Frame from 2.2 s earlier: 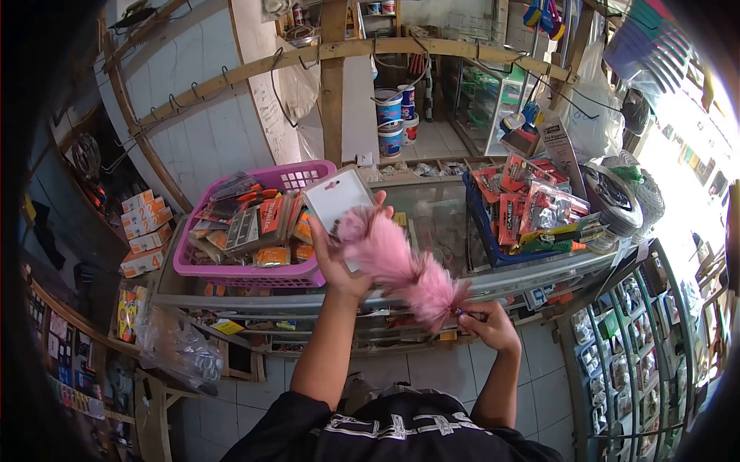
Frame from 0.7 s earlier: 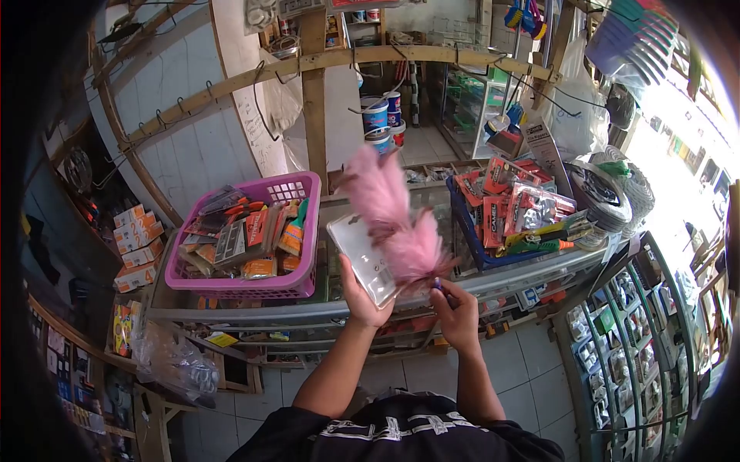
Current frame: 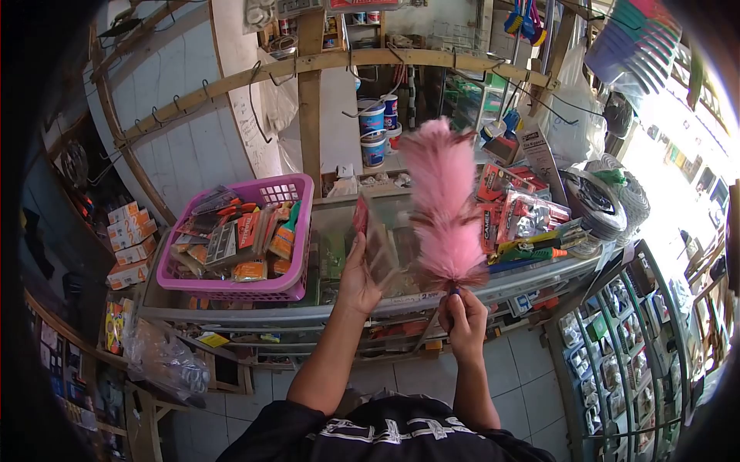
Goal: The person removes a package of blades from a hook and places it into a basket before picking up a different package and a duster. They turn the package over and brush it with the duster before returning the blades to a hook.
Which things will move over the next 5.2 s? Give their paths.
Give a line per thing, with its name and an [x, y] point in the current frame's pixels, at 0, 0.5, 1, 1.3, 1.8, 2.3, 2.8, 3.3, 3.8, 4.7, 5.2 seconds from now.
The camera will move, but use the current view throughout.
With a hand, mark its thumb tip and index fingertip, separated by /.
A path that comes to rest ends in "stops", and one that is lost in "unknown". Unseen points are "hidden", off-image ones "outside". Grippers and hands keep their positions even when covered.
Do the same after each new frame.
pink feather duster: [446, 217] [381, 236] [373, 267] [354, 253] [370, 249] [397, 229] [401, 220] [369, 251] [364, 270] [353, 250] [374, 223]
Makita blade package: [375, 243] [355, 247] [354, 224] [373, 235] [368, 240] [360, 244] [359, 252] [373, 231] [358, 235] [367, 235] [354, 257]
left hand: [357, 236]/[373, 228] [342, 233]/[365, 219] [338, 246]/[358, 231] [345, 242]/[376, 230] [329, 233]/[354, 219] [337, 236]/[356, 224] [341, 252]/[348, 236] [346, 252]/[351, 238] [336, 247]/[354, 228] [335, 247]/[350, 231] [333, 249]/[350, 235]
right hand: [453, 293]/[443, 294] [425, 299]/[423, 294] [430, 313]/[432, 311] [405, 307]/[408, 300] [416, 308]/[418, 294] [431, 297]/[432, 286] [441, 289]/[446, 279] [435, 297]/[436, 284] [426, 306]/[422, 296] [404, 306]/[404, 295] [406, 290]/[410, 278]

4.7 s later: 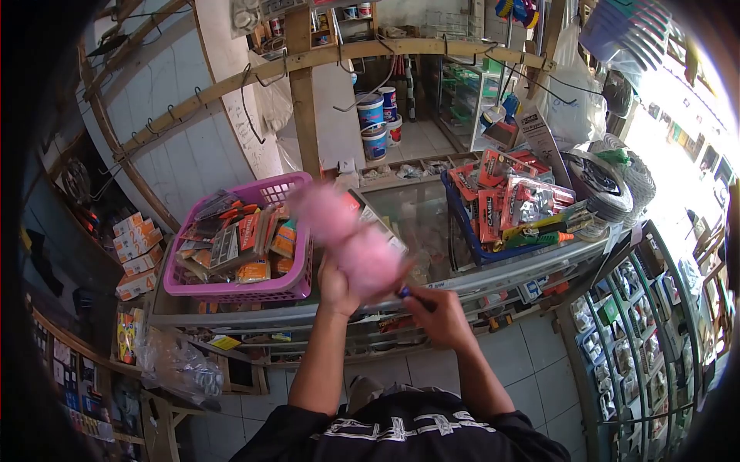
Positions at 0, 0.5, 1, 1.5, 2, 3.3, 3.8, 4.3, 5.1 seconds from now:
pink feather duster: [354, 245] [373, 216] [368, 217] [350, 228] stops
Makita blade package: [368, 229] [356, 251] [358, 258] [350, 262] [323, 215] outside outside outside outside
left hand: [336, 243]/[350, 225] [333, 245]/[350, 230] [324, 259]/[346, 243] [321, 264]/[341, 251] [270, 213]/[305, 193] outside outside [259, 7]/outside [261, 39]/outside
right hand: [409, 298]/[408, 288] [409, 282]/[414, 270] [404, 269]/[408, 260] [402, 267]/[397, 252] [390, 245]/[381, 197] outside outside [290, 13]/outside [286, 28]/outside

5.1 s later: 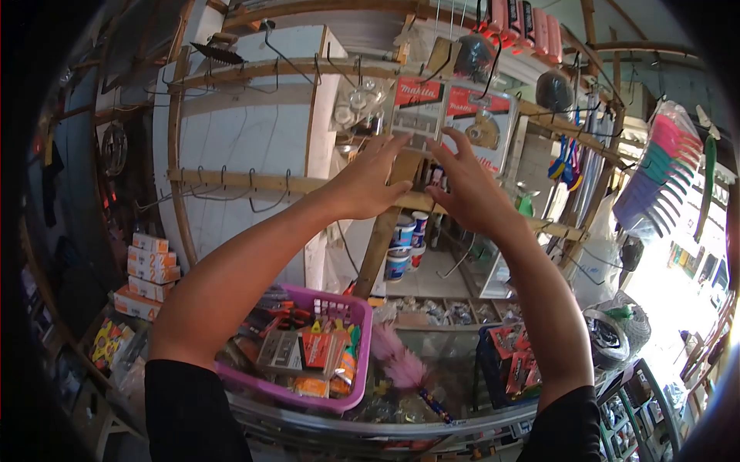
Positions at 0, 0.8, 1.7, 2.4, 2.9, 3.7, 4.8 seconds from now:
pink feather duster: [402, 365] [402, 365] [402, 365] [402, 365] [402, 365] [402, 365] [420, 358]
Makita blade package: [297, 351] [297, 351] [297, 351] [304, 345] [322, 343] [437, 403] [406, 381]
left hand: [403, 185]/[408, 134] [292, 373]/[314, 330] [294, 376]/[314, 328] [298, 373]/[314, 323] [319, 381]/[330, 310] [421, 416]/[430, 399] [400, 391]/[400, 380]
right hand: [434, 190]/[433, 140] [325, 382]/[318, 341] [317, 379]/[330, 334] [319, 378]/[335, 334] [328, 388]/[337, 355] [461, 396]/[452, 392] [447, 408]/[446, 399]

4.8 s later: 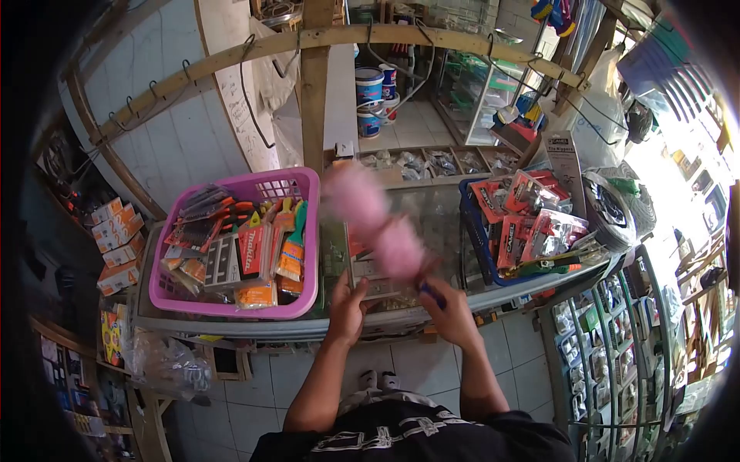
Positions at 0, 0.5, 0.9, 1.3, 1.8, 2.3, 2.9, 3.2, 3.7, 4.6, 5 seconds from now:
pink feather duster: [382, 231] [424, 264] [442, 253] [458, 230] [425, 254] [406, 253] [461, 234] [493, 213] [510, 225] [496, 245] [491, 245]
Makita blade package: [372, 261] [429, 231] [443, 213] [422, 220] [421, 194] [418, 201] [405, 209] [437, 222] [452, 238] [459, 233] [459, 231]
left hand: [364, 278]/[364, 261] [404, 259]/[416, 242] [412, 239]/[428, 227] [401, 234]/[420, 224] [392, 225]/[403, 211] [386, 228]/[426, 226] [381, 225]/[397, 209] [405, 233]/[420, 218] [419, 239]/[435, 228] [442, 240]/[454, 228] [442, 243]/[456, 228]
right hand: [425, 295]/[424, 281] [475, 321]/[477, 304] [483, 322]/[487, 303] [469, 313]/[474, 298] [465, 322]/[470, 304] [450, 320]/[454, 304] [479, 307]/[478, 298] [491, 295]/[491, 282] [525, 303]/[535, 284] [490, 324]/[501, 305] [498, 320]/[504, 309]

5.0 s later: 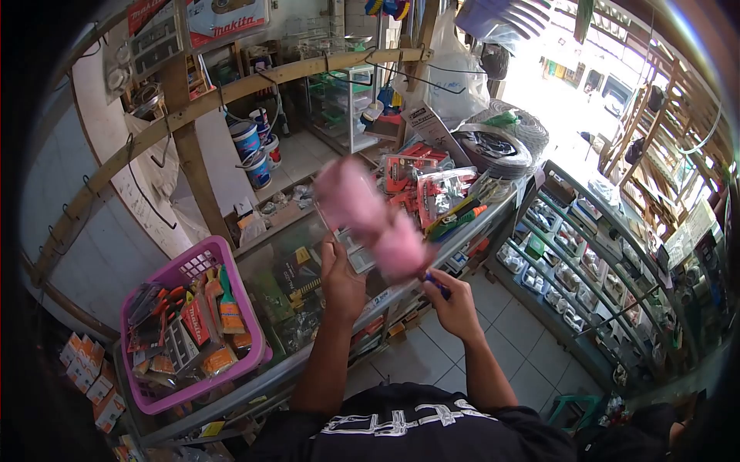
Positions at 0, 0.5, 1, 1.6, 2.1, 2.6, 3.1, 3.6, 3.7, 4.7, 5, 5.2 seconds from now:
pink feather duster: [379, 226] [348, 232] [392, 181] [364, 236] [405, 204] [377, 235] [337, 233] [265, 253] [264, 253] [285, 262] [301, 276] [301, 265]
Makita blade package: [349, 229] [341, 235] [360, 240] [337, 229] [383, 231] [320, 226] [313, 250] [288, 235] [279, 236] [263, 252] [259, 250] [281, 240]
left hand: [342, 246]/[348, 228] [320, 252]/[323, 235] [360, 252]/[345, 237] [306, 231]/[342, 202] [359, 236]/[388, 213] [293, 243]/[318, 216] [280, 253]/[314, 225] [257, 258]/[288, 223] [250, 254]/[284, 219] [236, 272]/[274, 235] [239, 267]/[270, 230] [258, 261]/[288, 224]
right hand: [425, 285]/[426, 274] [407, 279]/[406, 270] [377, 272]/[383, 258] [418, 295]/[416, 282] [430, 279]/[429, 268] [422, 294]/[421, 284] [393, 284]/[393, 267] [328, 303]/[326, 285] [330, 302]/[327, 290] [353, 299]/[351, 282] [372, 299]/[372, 288] [366, 304]/[367, 296]

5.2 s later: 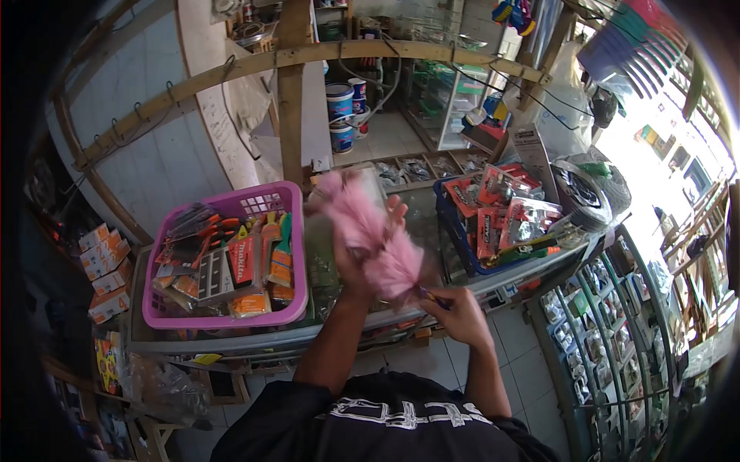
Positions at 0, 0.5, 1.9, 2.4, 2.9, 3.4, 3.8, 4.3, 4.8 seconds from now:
pink feather duster: [375, 243] [363, 252] [390, 211] [364, 225] [356, 257] stops
Makita blade package: [363, 210] [362, 223] [349, 264] [348, 275] [366, 271] [355, 195] [355, 120] hidden hidden
left hand: [332, 223]/[375, 197] [331, 248]/[374, 220] [324, 264]/[358, 249] [330, 272]/[357, 261] [377, 283]/[352, 238] [407, 269]/[315, 152] [358, 242]/[294, 85] unknown
right hand: [423, 303]/[425, 295] [425, 298]/[428, 289] [409, 270]/[410, 267] [383, 278]/[387, 259] [384, 317]/[381, 250] [390, 296]/[401, 215] [420, 242]/[454, 107] unknown

